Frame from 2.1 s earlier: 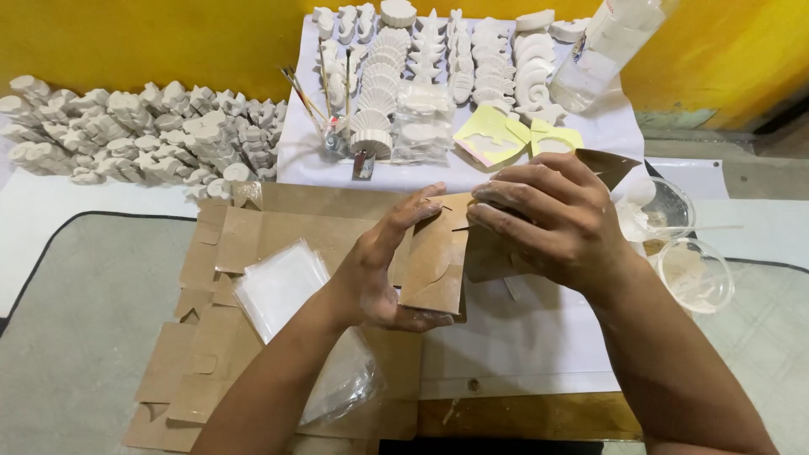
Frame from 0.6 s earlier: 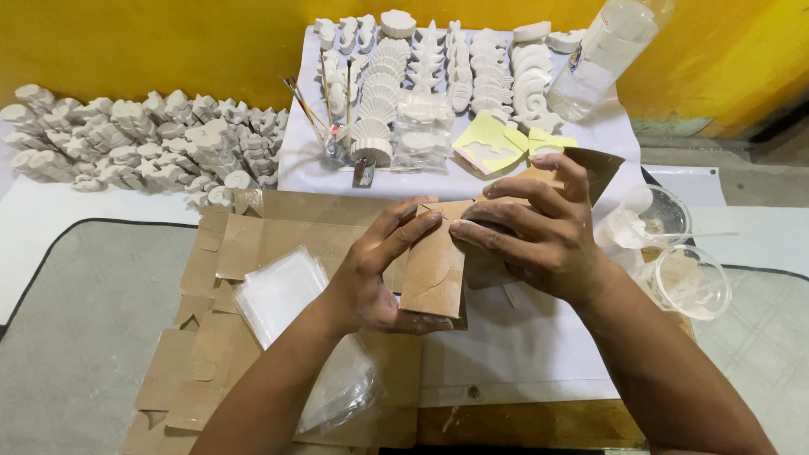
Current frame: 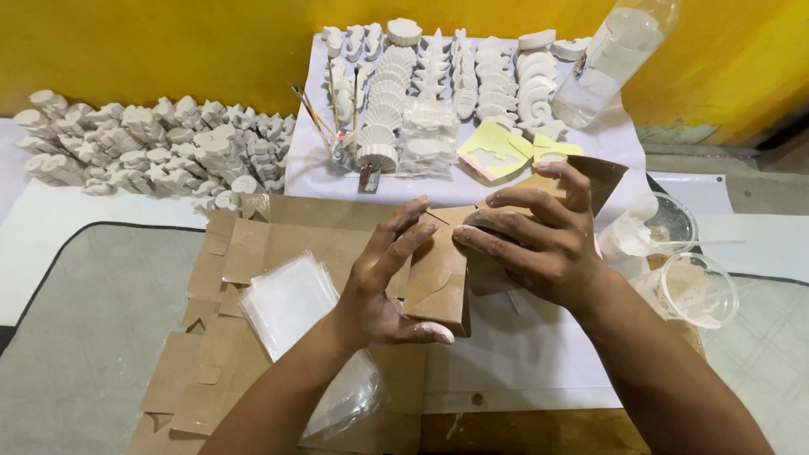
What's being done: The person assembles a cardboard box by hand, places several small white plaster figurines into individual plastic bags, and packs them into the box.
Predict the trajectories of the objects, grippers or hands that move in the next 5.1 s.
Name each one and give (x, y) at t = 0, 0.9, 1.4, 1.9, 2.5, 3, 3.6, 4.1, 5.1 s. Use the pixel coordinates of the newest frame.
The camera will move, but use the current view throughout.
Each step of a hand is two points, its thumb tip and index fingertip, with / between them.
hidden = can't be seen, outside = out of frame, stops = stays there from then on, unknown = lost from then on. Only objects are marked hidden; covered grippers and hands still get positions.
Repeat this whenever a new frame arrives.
brown cardboard box with lid: (474, 257) (471, 261) (474, 261) (434, 222) (466, 229) (450, 250) stops
left hand: (451, 343)/(432, 228) (466, 316)/(438, 237) (457, 322)/(424, 214) (346, 266)/(350, 193) (301, 227)/(354, 198) (381, 207)/(367, 219) (365, 253)/(373, 232) (363, 228)/(364, 217) (371, 236)/(364, 223)
right hand: (474, 233)/(459, 231) (469, 247)/(455, 237) (473, 250)/(451, 237) (535, 221)/(530, 217) (531, 217)/(550, 214) (514, 223)/(523, 228) (503, 242)/(506, 236) (521, 224)/(537, 213) (519, 209)/(533, 200)

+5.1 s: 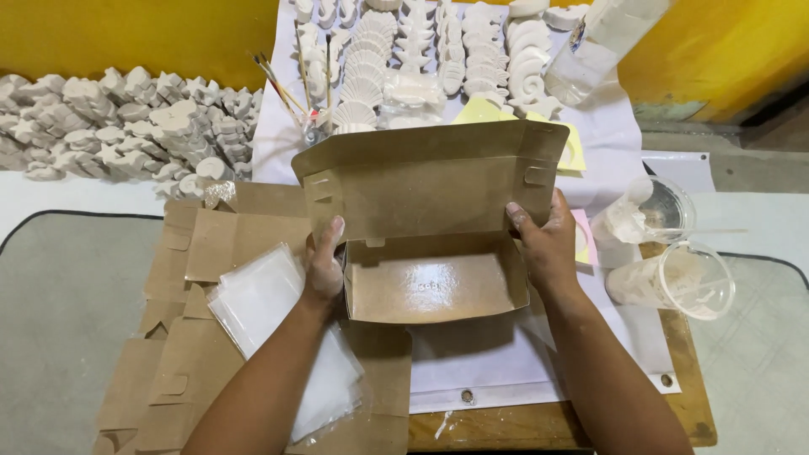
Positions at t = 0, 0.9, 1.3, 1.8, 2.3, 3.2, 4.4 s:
brown cardboard box with lid: (432, 240) (426, 266) (424, 269) (409, 250) (411, 250) (416, 248) (408, 260)
bagged white plaster figurine: (413, 90) (413, 90) (413, 90) (394, 93) (405, 101) (372, 282) (358, 299)
left hand: (348, 230)/(340, 216) (324, 262)/(321, 247) (314, 265)/(314, 257) (309, 255)/(302, 253) (311, 255)/(303, 248) (316, 268)/(320, 263) (342, 276)/(350, 253)
right hand: (508, 201)/(522, 190) (572, 96)/(559, 88) (450, 103)/(450, 98) (402, 126)/(411, 93) (416, 120)/(422, 86) (381, 307)/(403, 277) (424, 205)/(424, 190)

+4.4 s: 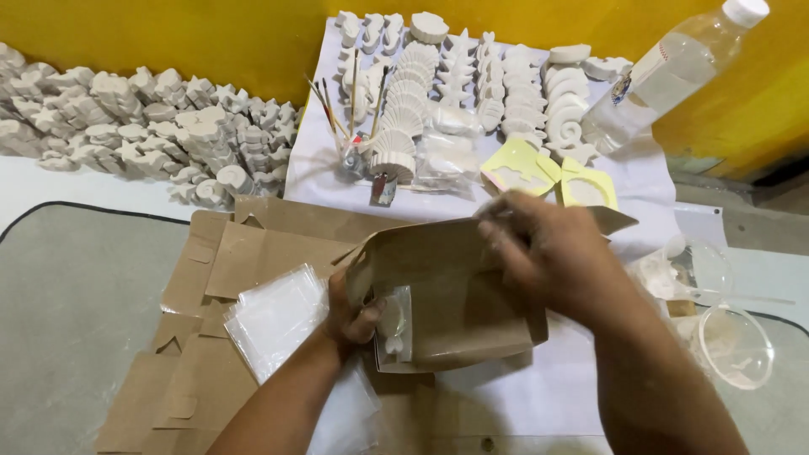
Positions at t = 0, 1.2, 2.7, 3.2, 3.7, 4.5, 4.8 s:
bagged white plaster figurine: (454, 120) (441, 117) (437, 311) (428, 318) stops
bagged white plaster figurine: (447, 157) (447, 157) (447, 157) (447, 157) (438, 159) (479, 87) (478, 288)
left hand: (387, 297)/(396, 274) (382, 292)/(389, 272) (381, 285)/(388, 280) (377, 296)/(378, 293) (385, 293)/(372, 299) (375, 296)/(361, 296) (373, 289)/(362, 297)
right hand: (489, 237)/(486, 221) (442, 141)/(460, 113) (443, 316)/(453, 296) (503, 132)/(520, 141) (444, 181)/(448, 144) (468, 123)/(500, 98) (473, 327)/(513, 312)

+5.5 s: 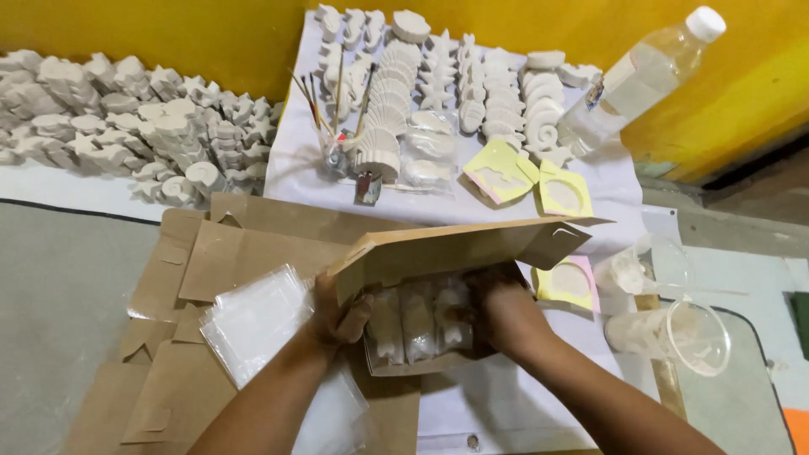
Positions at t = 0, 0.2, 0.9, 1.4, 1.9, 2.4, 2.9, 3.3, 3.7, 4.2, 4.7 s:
left hand: (368, 292)/(372, 295) (366, 297)/(365, 300) (364, 301)/(358, 300) (358, 302)/(349, 302) (364, 300)/(355, 301) (365, 303)/(361, 298) stops
right hand: (459, 311)/(468, 294) (499, 277)/(497, 258) (430, 166)/(431, 135) (426, 169)/(436, 139) (442, 124)/(447, 142) (433, 133)/(439, 118) (429, 142)/(422, 106) (432, 139)/(422, 117) (433, 138)/(419, 113) (432, 141)/(422, 116) (438, 142)/(431, 118)

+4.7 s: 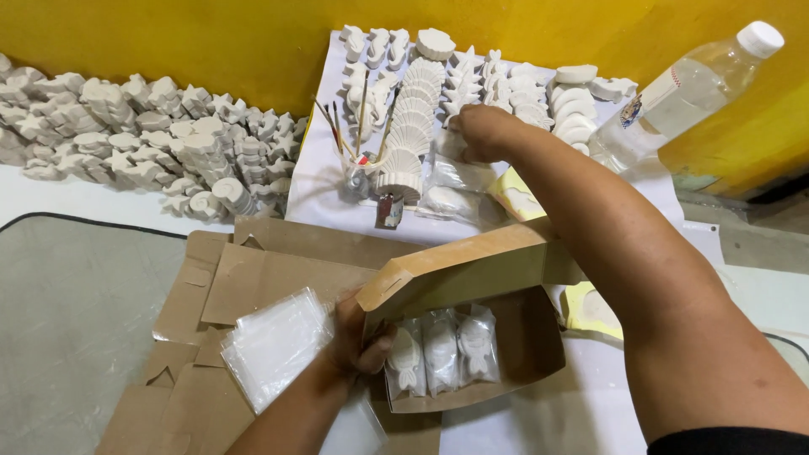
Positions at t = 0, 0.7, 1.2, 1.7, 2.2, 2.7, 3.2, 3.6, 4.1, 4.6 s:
bagged white plaster figurine: (453, 143) (577, 139) (523, 333) (514, 336) stops
thin wooden paintbrush: (388, 123) (388, 123) (388, 123) (388, 123) (388, 123) (388, 123) (383, 122) (510, 177) hidden hidden
left hand: (386, 331)/(385, 326) (389, 323)/(379, 322) (388, 322)/(388, 312) (391, 318)/(392, 310) (390, 325)/(396, 317) (396, 335)/(400, 288) (397, 328)/(389, 274) (399, 320)/(396, 310) (398, 325)/(401, 309) (393, 325)/(396, 303)
right hand: (462, 159)/(455, 133) (559, 181)/(581, 167) (518, 336)/(534, 326) (530, 343)/(532, 322) (526, 348)/(529, 334) (461, 161)/(467, 151) (376, 106)/(386, 113) (521, 161)/(517, 162) (455, 313)/(451, 312) (450, 338)/(440, 326)

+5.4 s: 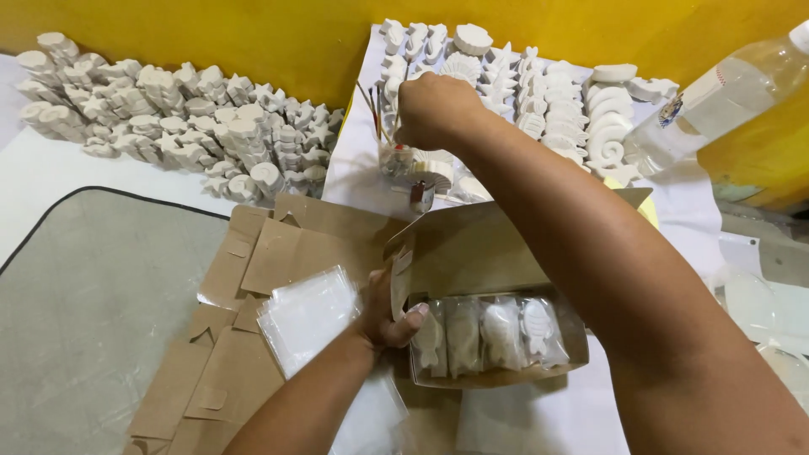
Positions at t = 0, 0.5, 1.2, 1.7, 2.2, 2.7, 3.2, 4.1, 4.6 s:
brown cardboard box with lid: (490, 291) (491, 288) (491, 290) (490, 286) (498, 281) (503, 287) (511, 301) (502, 309) (505, 301)
small paint pack with red pot: (399, 145) (433, 161) (513, 198) (501, 295) (504, 301) (504, 301) hidden hidden hidden
left hand: (424, 307)/(423, 248) (423, 303)/(426, 255) (420, 298)/(419, 280) (419, 295)/(427, 275) (410, 271)/(418, 262) (390, 264)/(396, 222) (406, 282)/(421, 243) (402, 287)/(414, 250) (404, 282)/(379, 243)
right hand: (412, 130)/(420, 127) (407, 135)/(409, 119) (502, 208)/(546, 209) (531, 309)/(518, 293) (642, 285)/(656, 276) (571, 272)/(588, 257) (429, 233)/(414, 207) (455, 237)/(465, 222) (431, 261)/(435, 247)

